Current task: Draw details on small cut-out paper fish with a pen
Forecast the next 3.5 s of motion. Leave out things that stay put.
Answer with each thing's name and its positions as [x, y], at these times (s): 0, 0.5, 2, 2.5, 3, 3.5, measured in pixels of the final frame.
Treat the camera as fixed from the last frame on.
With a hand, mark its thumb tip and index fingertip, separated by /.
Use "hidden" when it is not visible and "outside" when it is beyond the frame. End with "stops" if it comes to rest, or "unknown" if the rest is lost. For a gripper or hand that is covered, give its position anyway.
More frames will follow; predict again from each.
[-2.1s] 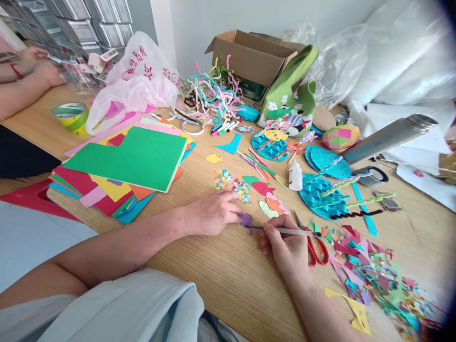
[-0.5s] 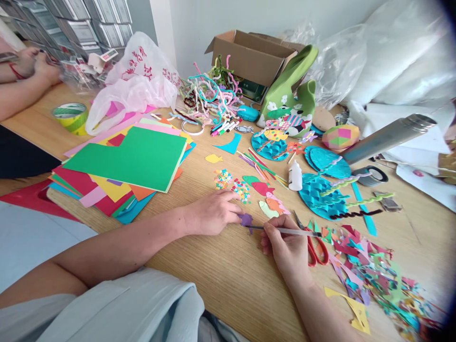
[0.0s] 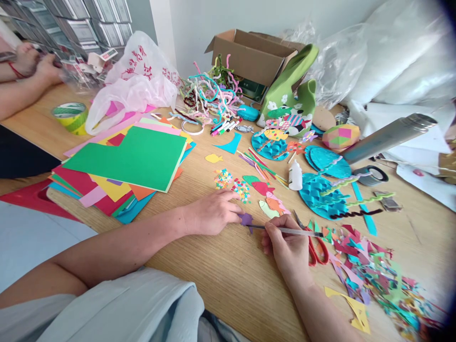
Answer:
grey pen: [285, 230] [290, 232] [334, 245] [313, 228] [291, 225] [298, 229]
left hand: [237, 218]/[243, 224] [236, 218]/[244, 223] [227, 209]/[249, 215] [227, 214]/[251, 219] stops
right hand: [263, 219]/[271, 231] [270, 219]/[275, 231] [326, 223]/[312, 219] [299, 213]/[294, 213] [283, 221]/[274, 218] [284, 223]/[275, 218]

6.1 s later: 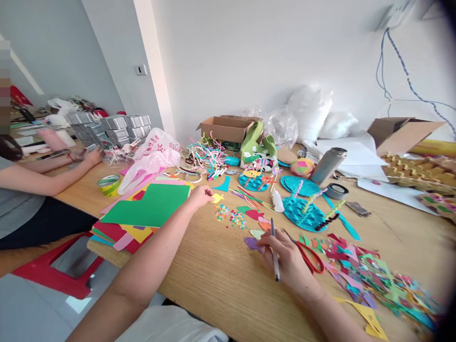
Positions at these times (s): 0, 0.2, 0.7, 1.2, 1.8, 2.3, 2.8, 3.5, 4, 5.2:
grey pen: [274, 250] [269, 250] [279, 245] [267, 259] [291, 241] [277, 221] [279, 226] [282, 235] [252, 250] [261, 239]
yellow paper fish: [217, 198] [226, 223] [248, 258] [248, 256] [243, 243] [242, 242] [242, 242] [243, 243] [239, 241] [237, 242]
left hand: [217, 196]/[215, 193] [226, 223]/[223, 219] [242, 254]/[243, 249] [234, 266]/[243, 267] [234, 244]/[239, 245] [227, 240]/[235, 248] [226, 239]/[232, 247] [230, 257]/[242, 251] [231, 252]/[234, 254] [216, 249]/[236, 253]
right hand: [266, 247]/[258, 248] [263, 248]/[256, 251] [268, 242]/[261, 241] [262, 260]/[251, 260] [277, 230]/[272, 221] [273, 212]/[265, 220] [276, 219]/[272, 224] [265, 225]/[268, 226] [243, 241]/[235, 238] [245, 233]/[252, 242]

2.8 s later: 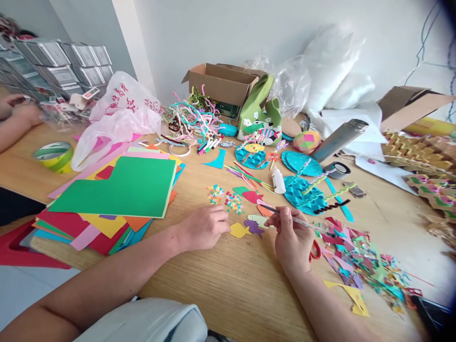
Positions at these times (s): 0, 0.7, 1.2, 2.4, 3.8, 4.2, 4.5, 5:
grey pen: [285, 215] [291, 228] [254, 244] [264, 231] [261, 229] stops
left hand: [221, 227]/[227, 234] [225, 246]/[239, 239] [227, 241]/[229, 242] [209, 238]/[232, 240] [215, 250]/[234, 241] stops
right hand: [283, 207]/[276, 211] [272, 215]/[274, 217] [242, 232]/[233, 230] [246, 224]/[252, 231] stops

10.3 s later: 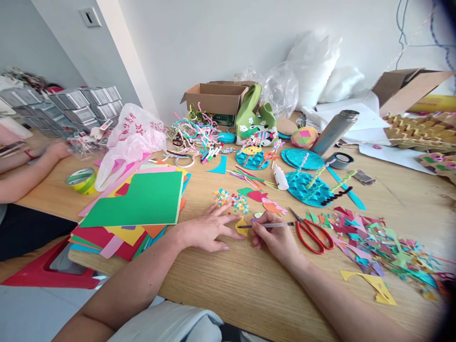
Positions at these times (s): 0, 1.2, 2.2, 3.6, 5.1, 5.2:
grey pen: [266, 225] [266, 225] [277, 221] [277, 215] stops
right hand: [250, 221]/[257, 227] [250, 222]/[258, 228] [259, 218]/[265, 223] [261, 214]/[269, 218] [259, 210]/[266, 217] [259, 210]/[266, 217]

